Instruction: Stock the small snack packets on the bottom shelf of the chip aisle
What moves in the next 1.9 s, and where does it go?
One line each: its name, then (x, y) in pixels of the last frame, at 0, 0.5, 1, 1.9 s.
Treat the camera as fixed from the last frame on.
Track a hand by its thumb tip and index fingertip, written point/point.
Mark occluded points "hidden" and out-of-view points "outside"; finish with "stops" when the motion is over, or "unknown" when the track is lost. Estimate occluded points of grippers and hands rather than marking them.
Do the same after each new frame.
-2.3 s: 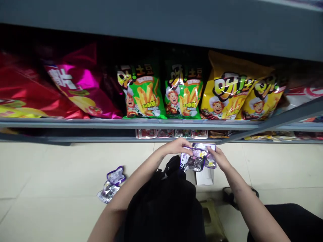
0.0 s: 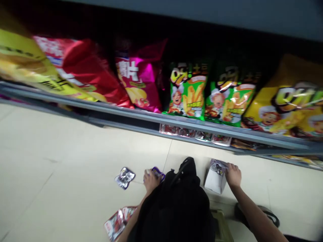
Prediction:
bunch of purple snack packets: (219, 167) (234, 183) hidden hidden
right hand: (228, 169)/(227, 166) (255, 193)/(256, 186) unknown

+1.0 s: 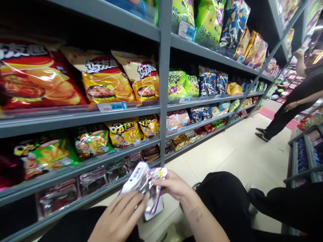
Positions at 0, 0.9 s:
purple and silver snack packet: (146, 184) (152, 175)
left hand: (137, 219)/(147, 202) (153, 173)/(151, 178)
right hand: (151, 183)/(148, 178) (159, 172)/(157, 160)

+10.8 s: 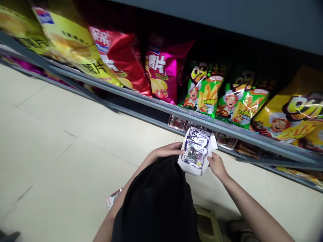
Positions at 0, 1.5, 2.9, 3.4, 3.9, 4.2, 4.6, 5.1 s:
white cardboard display box: (197, 152) (162, 117) (159, 115) stops
stack of red snack packets: hidden (148, 187) hidden hidden (135, 177) (170, 146) (199, 141) (195, 143)
red and silver snack packet: (113, 200) (113, 200) (113, 200) (113, 200) (113, 200) (113, 200) (113, 195) (113, 188)
left hand: (183, 153)/(187, 143) (155, 118)/(154, 115) unknown

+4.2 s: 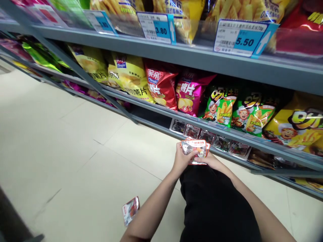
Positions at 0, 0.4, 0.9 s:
stack of red snack packets: (195, 150) (214, 149) (211, 150)
red and silver snack packet: (131, 210) (131, 203) (131, 195)
right hand: (195, 160)/(192, 149) (214, 150)/(213, 148) (211, 153)/(211, 151)

